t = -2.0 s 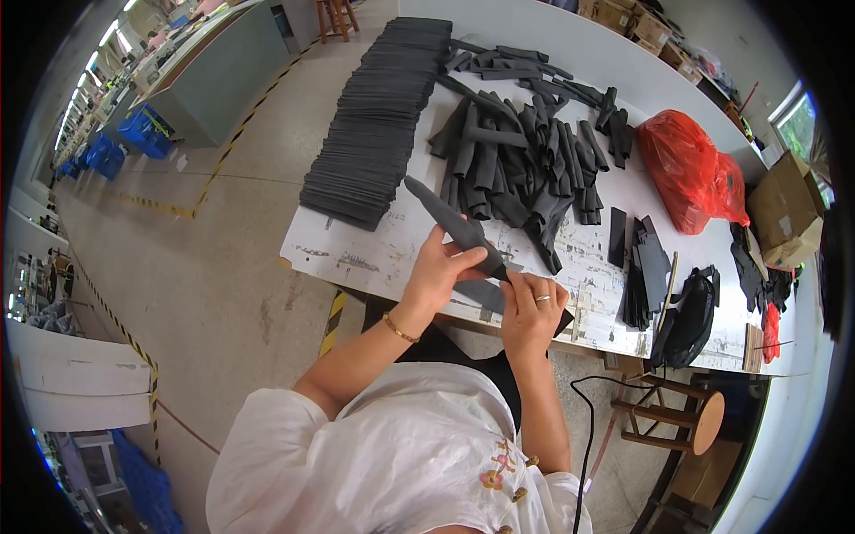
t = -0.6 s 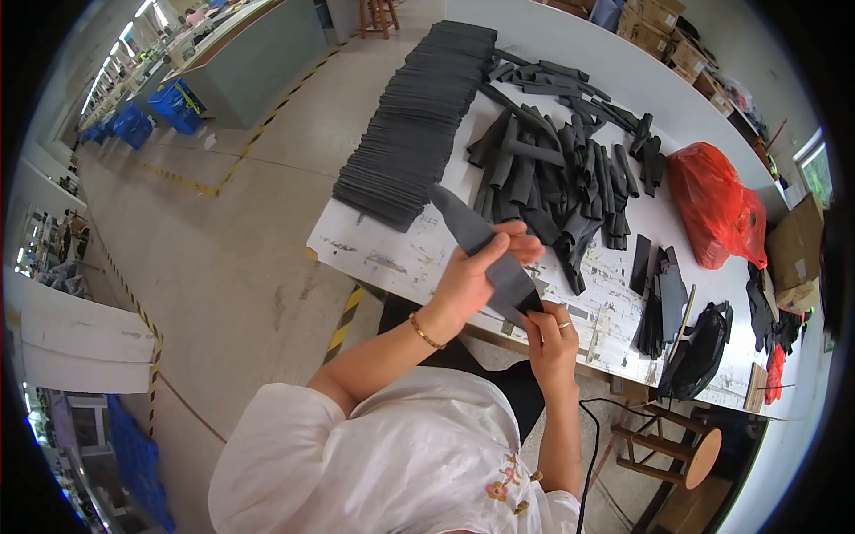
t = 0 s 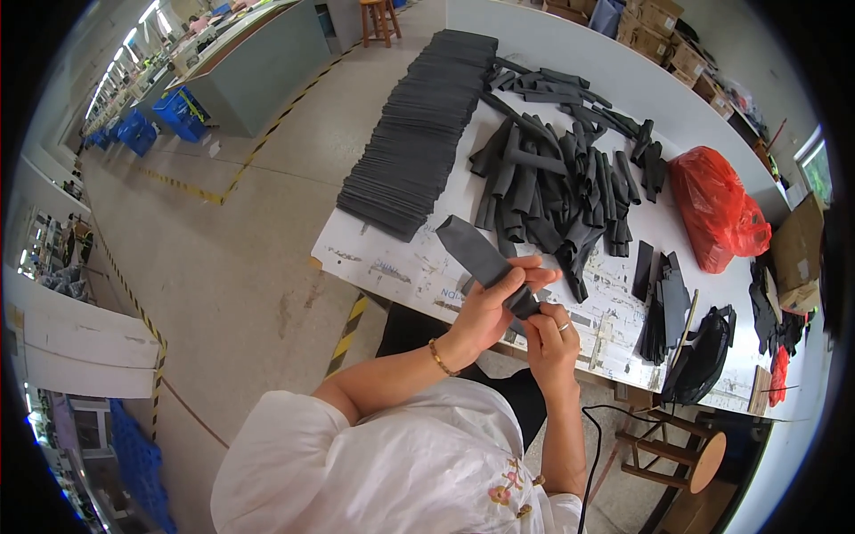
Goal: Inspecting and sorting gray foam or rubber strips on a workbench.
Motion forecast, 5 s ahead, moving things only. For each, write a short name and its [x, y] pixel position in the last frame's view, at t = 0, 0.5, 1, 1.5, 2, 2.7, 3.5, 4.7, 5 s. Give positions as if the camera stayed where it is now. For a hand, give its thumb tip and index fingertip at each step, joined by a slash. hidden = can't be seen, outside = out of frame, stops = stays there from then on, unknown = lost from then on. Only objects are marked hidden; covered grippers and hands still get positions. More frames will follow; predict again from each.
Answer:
gray fabric sleeve: [485, 262] [484, 262] [515, 269] [521, 288] [511, 290] [509, 304] [505, 306] stops
gray fabric sleeve: hidden hidden hidden [506, 239] [506, 239] [506, 239] [506, 239] [488, 245] [480, 236]
left hand: [517, 270]/[535, 259] [518, 266]/[539, 259] [512, 262]/[537, 245] [488, 259]/[497, 255] [477, 257]/[483, 254] [486, 272]/[483, 271] [479, 285]/[481, 275] [482, 243]/[479, 243] [483, 235]/[484, 240]
right hand: [527, 321]/[533, 319] [525, 317]/[533, 315] [544, 300]/[539, 291] [553, 314]/[556, 318] [553, 316]/[556, 318] [551, 320]/[553, 321] [544, 324]/[557, 321] [627, 302]/[636, 306] [531, 323]/[553, 322]

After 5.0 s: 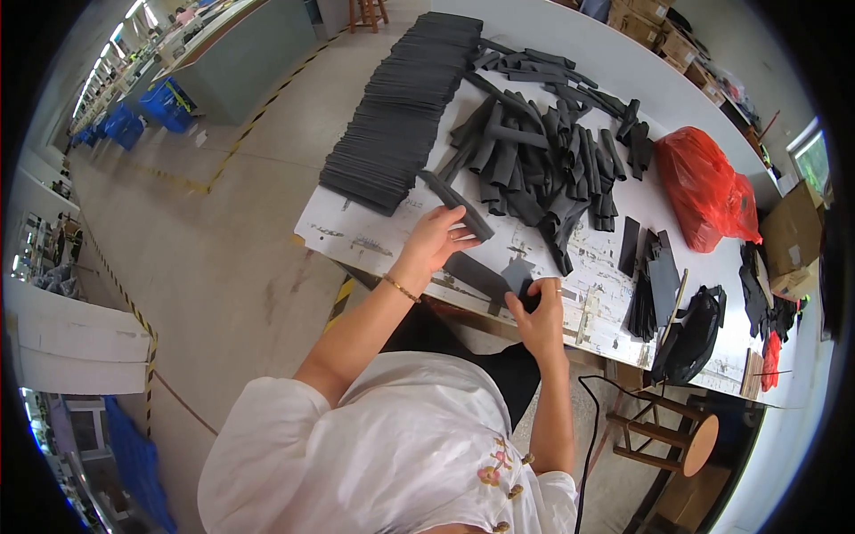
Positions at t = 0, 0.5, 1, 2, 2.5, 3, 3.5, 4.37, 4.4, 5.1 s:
gray fabric sleeve: [457, 204] [461, 204] [470, 218] [469, 214] [470, 235] [466, 232] [458, 217] stops
flat black insert strip: [521, 283] [504, 293] [518, 288] [509, 276] [506, 299] hidden hidden hidden hidden hidden
left hand: [463, 208]/[464, 213] [469, 198]/[469, 209] [475, 217]/[482, 220] [505, 246]/[503, 219] [485, 223]/[498, 228] [479, 212]/[490, 220] [498, 240]/[505, 248] [485, 228]/[505, 230] [486, 228]/[505, 230] [466, 205]/[493, 198]
right hand: [515, 296]/[536, 294] [496, 309]/[512, 309] [510, 300]/[525, 280] [495, 277]/[519, 250] [494, 293]/[508, 279] [493, 288]/[500, 282] [491, 283]/[497, 277] [495, 281]/[501, 279] [495, 281]/[501, 279] [508, 264]/[513, 271]

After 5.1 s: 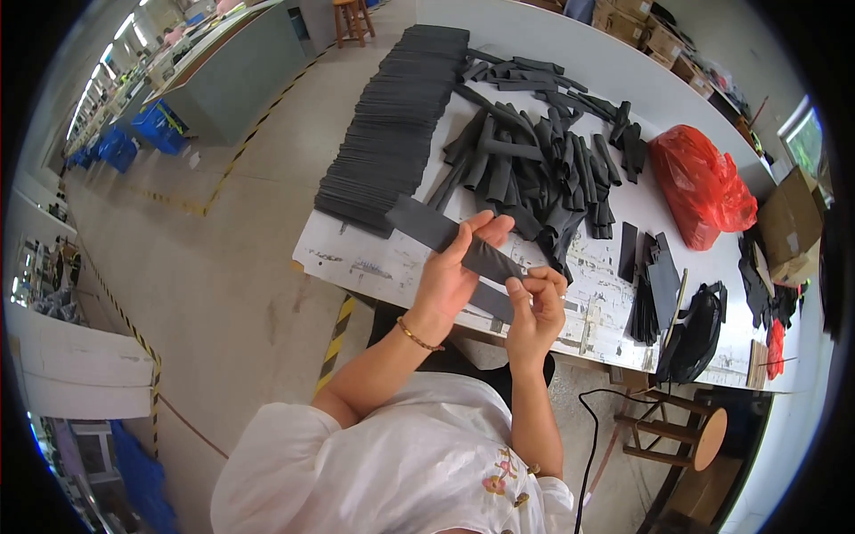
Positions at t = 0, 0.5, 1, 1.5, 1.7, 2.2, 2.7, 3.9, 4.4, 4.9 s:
gray fabric sleeve: [458, 242] [485, 268] [509, 275] [507, 282] stops
gray fabric sleeve: [448, 184] [448, 184] [448, 184] [448, 184] [458, 196] [455, 220] [459, 239] [454, 238] [469, 248] [458, 236]
flat black insert strip: hidden hidden hidden [662, 274] [656, 285] [633, 273] [525, 296] [508, 297] [529, 294] [497, 293]
left hand: [467, 227]/[493, 218] [448, 227]/[463, 228] [475, 236]/[475, 234] [440, 177]/[440, 168] [447, 188]/[441, 187] [453, 227]/[454, 226] [463, 244]/[472, 236] [457, 230]/[462, 232] [469, 241]/[476, 240] [494, 254]/[504, 245]
right hand: [510, 283]/[516, 290] [535, 294]/[539, 296] [551, 289]/[550, 291] [656, 282]/[659, 282] [642, 299]/[647, 298] [624, 287]/[638, 282] [519, 307]/[535, 285] [505, 314]/[512, 289] [519, 298]/[523, 278] [484, 296]/[509, 265]

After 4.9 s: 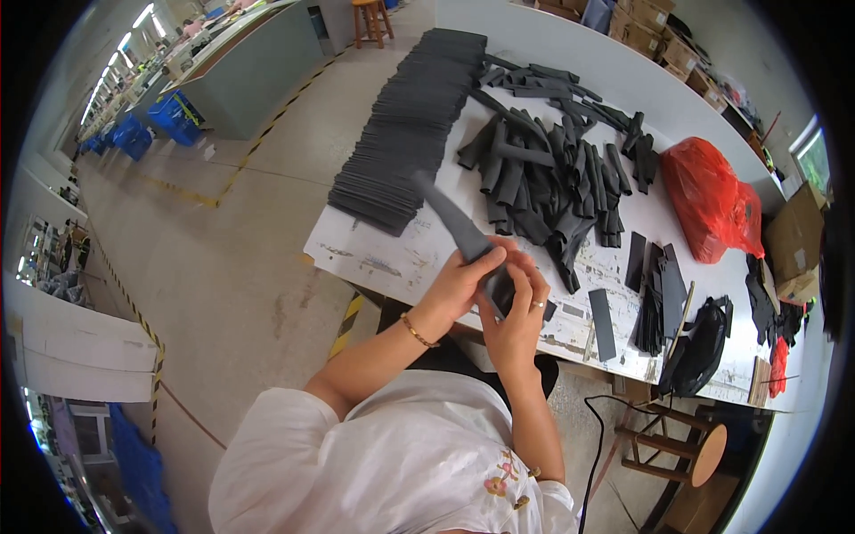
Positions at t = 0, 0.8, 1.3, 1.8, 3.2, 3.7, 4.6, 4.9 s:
gray fabric sleeve: [464, 232] [462, 244] [464, 244] [468, 249] [482, 251] [487, 279] [474, 298] [469, 298]
left hand: [499, 253]/[509, 245] [492, 250]/[508, 246] [499, 253]/[516, 251] [501, 258]/[519, 258] [487, 240]/[511, 244] [495, 281]/[508, 284] [472, 319]/[479, 330] [472, 321]/[476, 335]
right hand: [488, 295]/[514, 264] [503, 306]/[509, 299] [507, 303]/[514, 303] [505, 301]/[513, 301] [521, 286]/[521, 284] [539, 273]/[546, 265] [509, 297]/[520, 283] [552, 274]/[572, 285]

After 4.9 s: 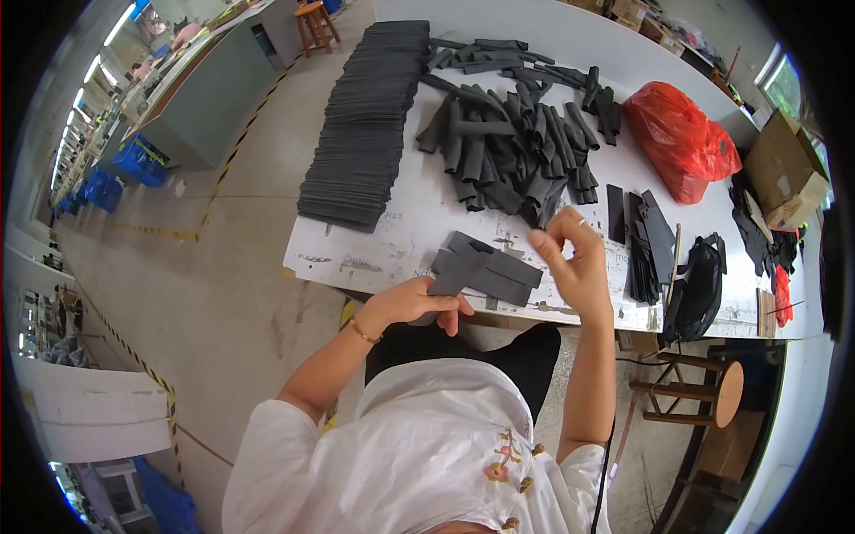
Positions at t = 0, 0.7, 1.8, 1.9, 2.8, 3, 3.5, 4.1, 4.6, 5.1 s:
gray fabric sleeve: [450, 279] [430, 266] [480, 253] [483, 254] [493, 247] stops
gray fabric sleeve: hidden hidden hidden hidden [455, 146] [442, 129] [432, 183] [451, 216] [465, 221] [445, 208]
flat black insert strip: [592, 281] [592, 281] [592, 281] [592, 281] [583, 271] [576, 262] [583, 264] [512, 275] [538, 270] [494, 270]
left hand: [459, 302]/[467, 315] [445, 262]/[472, 258] [467, 246]/[469, 228] [466, 249]/[469, 231] [447, 153]/[441, 153] [442, 140]/[433, 141] [426, 187]/[431, 190] [460, 213]/[466, 212] [473, 222]/[481, 213] [493, 230]/[504, 222]
right hand: [527, 239]/[551, 247] [473, 299]/[470, 297] [541, 270]/[547, 265] [541, 270]/[549, 266] [585, 285]/[593, 281] [582, 279]/[584, 275] [580, 277]/[592, 269] [502, 295]/[519, 277] [523, 273]/[530, 264] [486, 275]/[506, 248]

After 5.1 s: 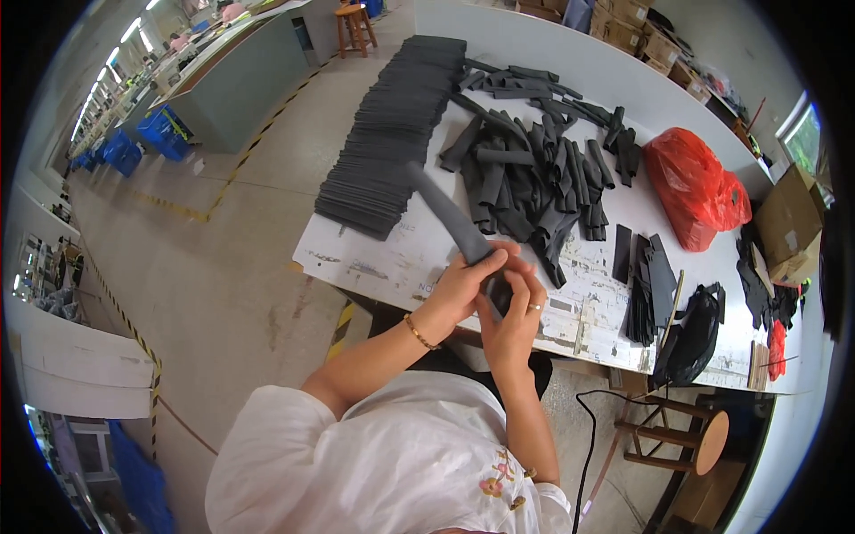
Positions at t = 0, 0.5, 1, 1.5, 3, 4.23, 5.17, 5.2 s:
gray fabric sleeve: [460, 227] [455, 238] [465, 243] [457, 249] [474, 271] [483, 304] [481, 296] [481, 296]
left hand: [503, 255]/[514, 249] [494, 256]/[512, 256] [479, 232]/[500, 231] [484, 251]/[503, 250] [471, 282]/[485, 285] [451, 290]/[451, 287] [456, 281]/[450, 271] [456, 281]/[450, 271]
right hand: [489, 298]/[512, 274] [495, 313]/[507, 298] [504, 306]/[510, 302] [501, 300]/[505, 297] [504, 300]/[508, 292] [510, 320]/[515, 318] [511, 304]/[520, 302] [509, 305]/[520, 301]

